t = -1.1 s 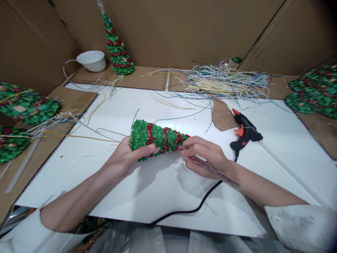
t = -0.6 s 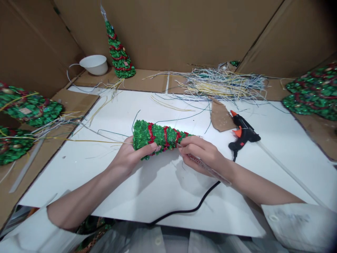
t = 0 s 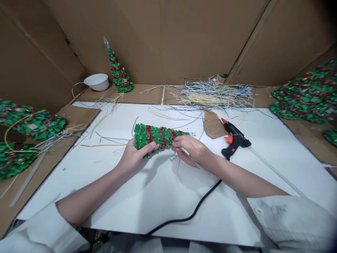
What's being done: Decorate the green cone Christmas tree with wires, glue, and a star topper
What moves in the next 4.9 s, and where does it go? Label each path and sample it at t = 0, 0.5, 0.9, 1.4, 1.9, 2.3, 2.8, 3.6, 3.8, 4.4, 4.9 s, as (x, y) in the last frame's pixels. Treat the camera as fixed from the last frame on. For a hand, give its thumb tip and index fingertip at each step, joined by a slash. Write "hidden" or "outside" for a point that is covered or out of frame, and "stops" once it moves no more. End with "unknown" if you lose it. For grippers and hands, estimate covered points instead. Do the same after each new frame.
small green cone Christmas tree with red garland: (156, 138) (158, 136) (163, 133) (162, 133) (161, 133) (167, 130) stops
metal tweezers with red print: (191, 157) (193, 159) (200, 156) (202, 142) (199, 145) (204, 129) (205, 124) (208, 126) stops
left hand: (157, 142)/(156, 141) (159, 140)/(156, 141) (163, 138)/(159, 138) (161, 137)/(158, 137) (163, 139)/(160, 138) (170, 137)/(166, 135) (171, 134)/(167, 132) (172, 134)/(167, 132) (172, 136)/(167, 134) (172, 137)/(167, 138) (171, 135)/(167, 134)
right hand: (179, 150)/(173, 149) (179, 148)/(174, 149) (182, 145)/(179, 145) (180, 140)/(181, 138) (180, 140)/(179, 138) (185, 131)/(182, 132) (185, 128)/(184, 128) (190, 126)/(190, 126) (190, 126)/(190, 127) (190, 129)/(191, 130) (192, 127)/(194, 128)

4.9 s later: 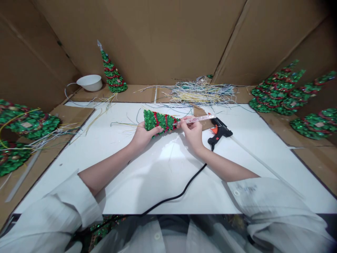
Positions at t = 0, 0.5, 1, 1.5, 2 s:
metal tweezers with red print: (195, 119) (196, 119) (203, 132) (187, 155) (196, 134)
left hand: (163, 127)/(159, 127) (167, 132)/(164, 128) (144, 128)/(134, 118) (164, 144)/(161, 140) (106, 110)/(113, 112)
right hand: (181, 119)/(183, 121) (182, 119)/(183, 121) (180, 131)/(180, 128) (170, 150)/(167, 148) (183, 125)/(180, 125)

